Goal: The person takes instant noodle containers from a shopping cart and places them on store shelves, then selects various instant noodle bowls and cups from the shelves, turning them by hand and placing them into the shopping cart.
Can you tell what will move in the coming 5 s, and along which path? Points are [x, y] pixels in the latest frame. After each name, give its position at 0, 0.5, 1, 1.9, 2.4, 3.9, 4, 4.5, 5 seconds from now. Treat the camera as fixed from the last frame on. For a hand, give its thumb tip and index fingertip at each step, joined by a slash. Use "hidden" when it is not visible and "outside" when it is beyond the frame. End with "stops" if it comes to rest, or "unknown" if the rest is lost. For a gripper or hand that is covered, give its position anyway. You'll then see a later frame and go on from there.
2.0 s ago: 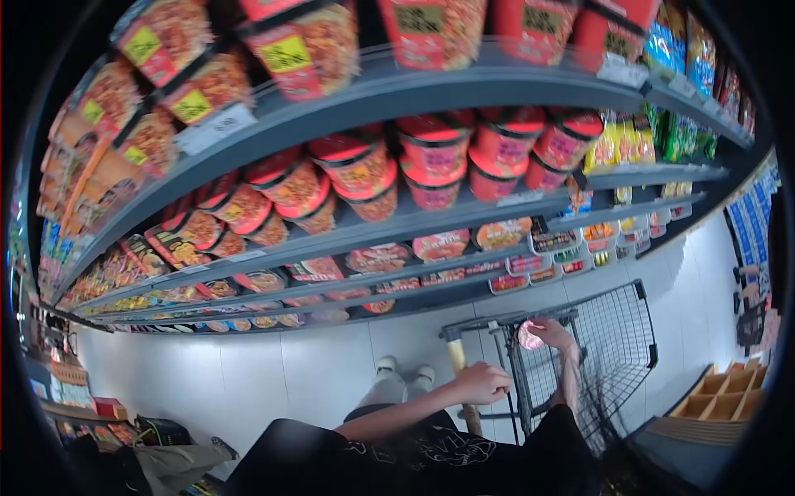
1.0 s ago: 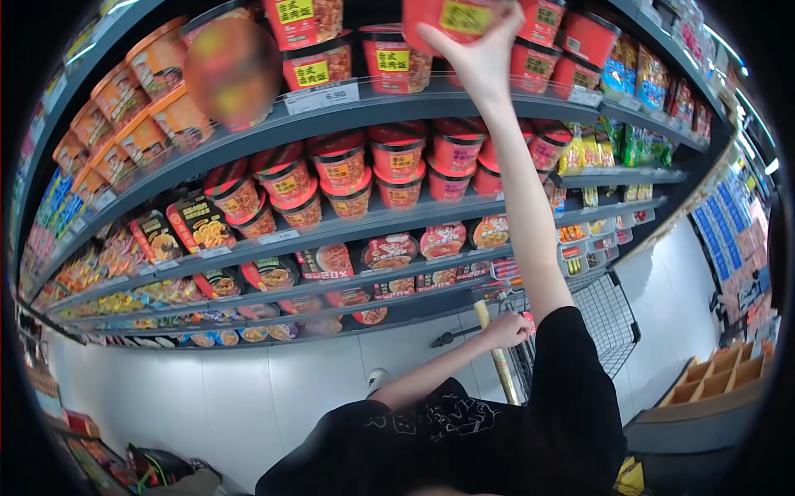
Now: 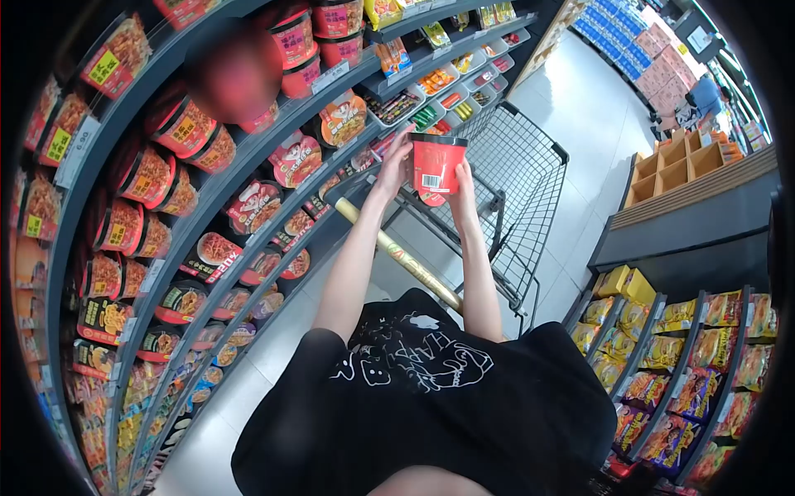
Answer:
red instant rice cup with black rim: [437, 165] [455, 164] [461, 161] [496, 148] [496, 145] [442, 189] [442, 187] [437, 212] [465, 222]
wire shopping cart with gold handle: [484, 208] [484, 208] [484, 208] [484, 208] [484, 208] [484, 208] [484, 208] [484, 208] [485, 225]
left hand: [407, 139]/[415, 127] [429, 152]/[423, 127] [440, 148]/[450, 146] [485, 176]/[471, 127] [480, 168]/[471, 125] [438, 221]/[427, 155] [436, 224]/[427, 156] [446, 244]/[458, 200] [435, 247]/[433, 226]
right hand: [458, 165]/[456, 153] [467, 162]/[477, 157] [491, 159]/[479, 153] [517, 157]/[497, 151] [514, 155]/[495, 153] [446, 192]/[464, 188] [446, 196]/[465, 185] [459, 234]/[473, 180] [457, 234]/[477, 208]

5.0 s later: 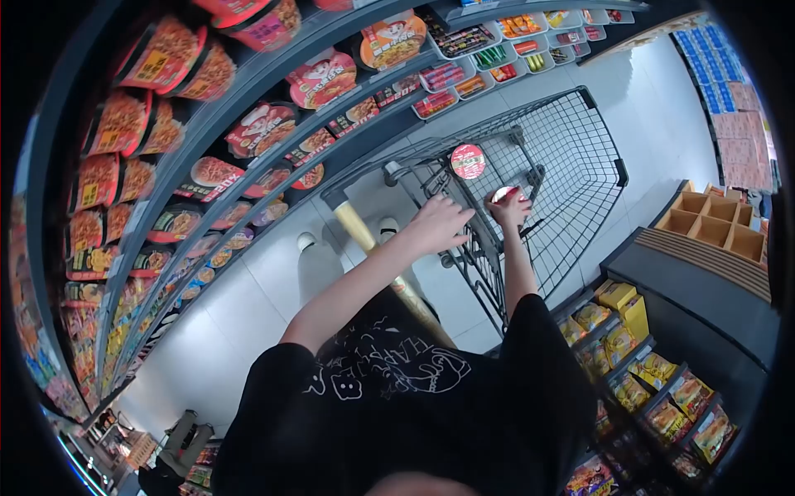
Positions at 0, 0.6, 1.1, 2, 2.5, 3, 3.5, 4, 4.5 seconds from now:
red instant rice cup with black rim: [504, 201] [489, 187] [491, 189] [489, 197] stops
wire shopping cart with gold handle: [522, 198] [524, 198] [520, 205] [528, 187] [533, 175] [508, 201] [471, 224] [435, 232] [404, 237]
left hand: [464, 239]/[470, 212] [466, 244]/[469, 216] [467, 246]/[471, 219] [467, 240]/[466, 222] [464, 250]/[448, 241] [410, 303]/[415, 279] [328, 342]/[329, 335] [262, 332]/[266, 327] [230, 326]/[235, 323]
right hand: [490, 206]/[522, 187] [472, 192]/[484, 176] [478, 203]/[485, 198] [472, 218]/[467, 208] [462, 233]/[454, 242] [427, 252]/[426, 256] [381, 263]/[386, 266] [342, 279]/[334, 276] [319, 274]/[312, 273]

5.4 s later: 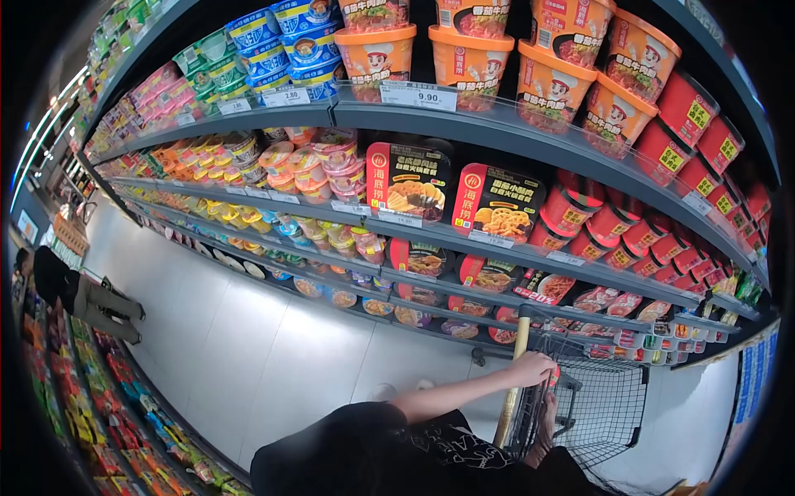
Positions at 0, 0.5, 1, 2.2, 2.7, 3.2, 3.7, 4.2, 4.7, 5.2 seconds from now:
orange instant noodle tub: [374, 10] [374, 10] outside [452, 321] [468, 324] [468, 326] [456, 309] [449, 310] [460, 310] [456, 305]
wire shopping cart with gold handle: [584, 399] [570, 405] [560, 404] [551, 404] stops
left hand: [548, 371]/[548, 373] [482, 246]/[482, 238] [397, 10]/outside [428, 313]/[444, 313] [447, 337]/[450, 297] [449, 339]/[455, 298] [450, 314]/[451, 289] [424, 296]/[446, 299] [449, 318]/[446, 293] [437, 303]/[445, 293]
right hand: [544, 395]/[537, 393] [533, 389]/[527, 389] [523, 384]/[516, 381] [468, 332]/[475, 307] [492, 335]/[481, 315] [496, 335]/[490, 311] [463, 325]/[502, 304] [455, 333]/[480, 307] [454, 328]/[494, 311] [455, 328]/[491, 308]

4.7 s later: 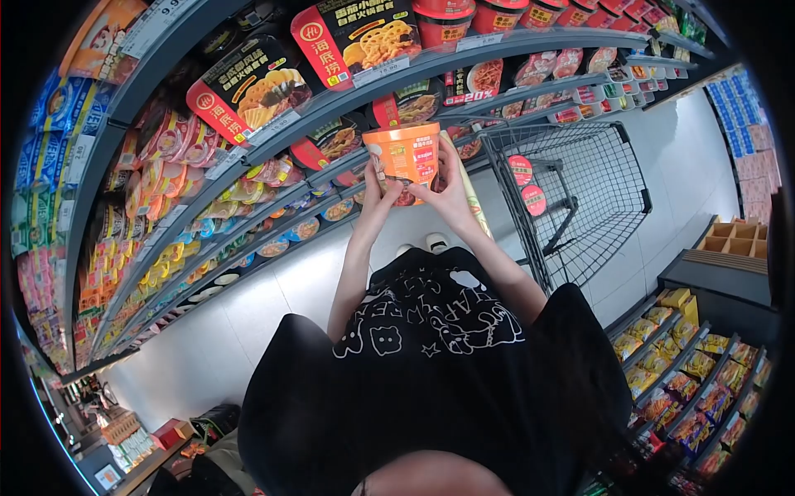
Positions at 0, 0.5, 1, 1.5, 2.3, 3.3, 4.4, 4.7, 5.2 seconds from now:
orange instant noodle tub: [404, 162] [397, 161] [395, 170] [396, 171] [400, 170] [399, 170] [378, 179] [377, 184] [444, 183]
left hand: [398, 181]/[376, 157] [373, 175]/[375, 158] [362, 182]/[388, 172] [363, 186]/[385, 172] [363, 183]/[386, 173] [364, 181]/[389, 171] [341, 195]/[381, 171] [342, 200]/[380, 174] [454, 215]/[441, 153]
right hand: [410, 189]/[439, 140] [411, 188]/[434, 139] [409, 196]/[435, 136] [409, 201]/[440, 135] [411, 197]/[441, 134] [411, 195]/[442, 133] [413, 196]/[416, 152] [418, 190]/[419, 151] [478, 215]/[488, 144]

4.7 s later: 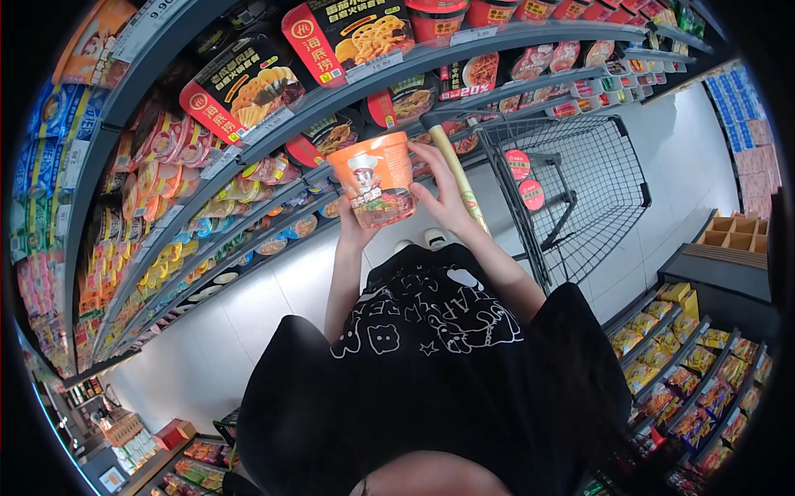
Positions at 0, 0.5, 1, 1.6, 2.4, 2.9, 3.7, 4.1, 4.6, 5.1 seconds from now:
orange instant noodle tub: [374, 180] [462, 175] [592, 206] [553, 227] [517, 258] stops
wire shopping cart with gold handle: [564, 192] [564, 192] [564, 192] [589, 182] [587, 189] [574, 206] [513, 257] [505, 270] [510, 266] [519, 254]
left hand: [336, 198]/[375, 171] [450, 211]/[435, 148] [540, 233]/[554, 212] [555, 225]/[553, 224] [558, 230]/[553, 227] [540, 254]/[545, 246] [448, 319]/[454, 312] [437, 335]/[444, 331] [447, 338]/[456, 327] [441, 321]/[450, 304]
right hand: [412, 186]/[413, 146] [473, 211]/[482, 138] [581, 212]/[609, 193] [542, 227]/[571, 215] [534, 211]/[531, 211] [521, 223]/[518, 220] [457, 269]/[455, 265] [451, 279]/[449, 274] [467, 296]/[465, 291] [467, 286]/[465, 281]

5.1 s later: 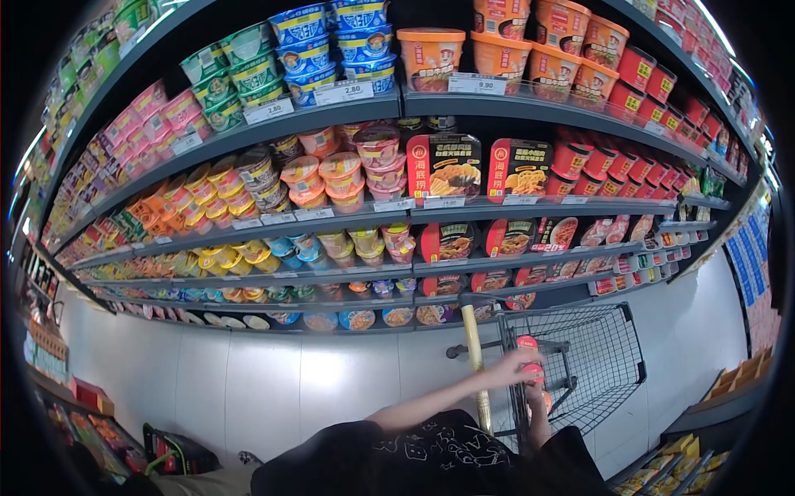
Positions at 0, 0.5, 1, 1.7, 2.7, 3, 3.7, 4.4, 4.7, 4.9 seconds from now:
blue instant noodle bowl: [298, 25] [298, 25] [295, 16] [456, 292] [479, 288] [479, 291] [484, 287] [484, 287] [480, 289] [486, 289]
wire shopping cart with gold handle: [569, 368] [573, 365] [576, 360] [589, 340] stops
left hand: [533, 376]/[543, 361] [312, 35]/[249, 23] [321, 19]/[264, 6] [442, 281]/[441, 259] [476, 283]/[468, 259] [476, 285]/[468, 259] [463, 283]/[480, 275] [481, 299]/[463, 275] [488, 309]/[475, 281] [490, 309]/[470, 265]
right hand: [521, 391]/[519, 389] [521, 387]/[519, 383] [528, 378]/[526, 374] [461, 308]/[492, 257] [486, 297]/[504, 265] [486, 299]/[505, 266] [502, 303]/[511, 279] [488, 309]/[518, 268] [510, 293]/[509, 274] [520, 288]/[507, 273]

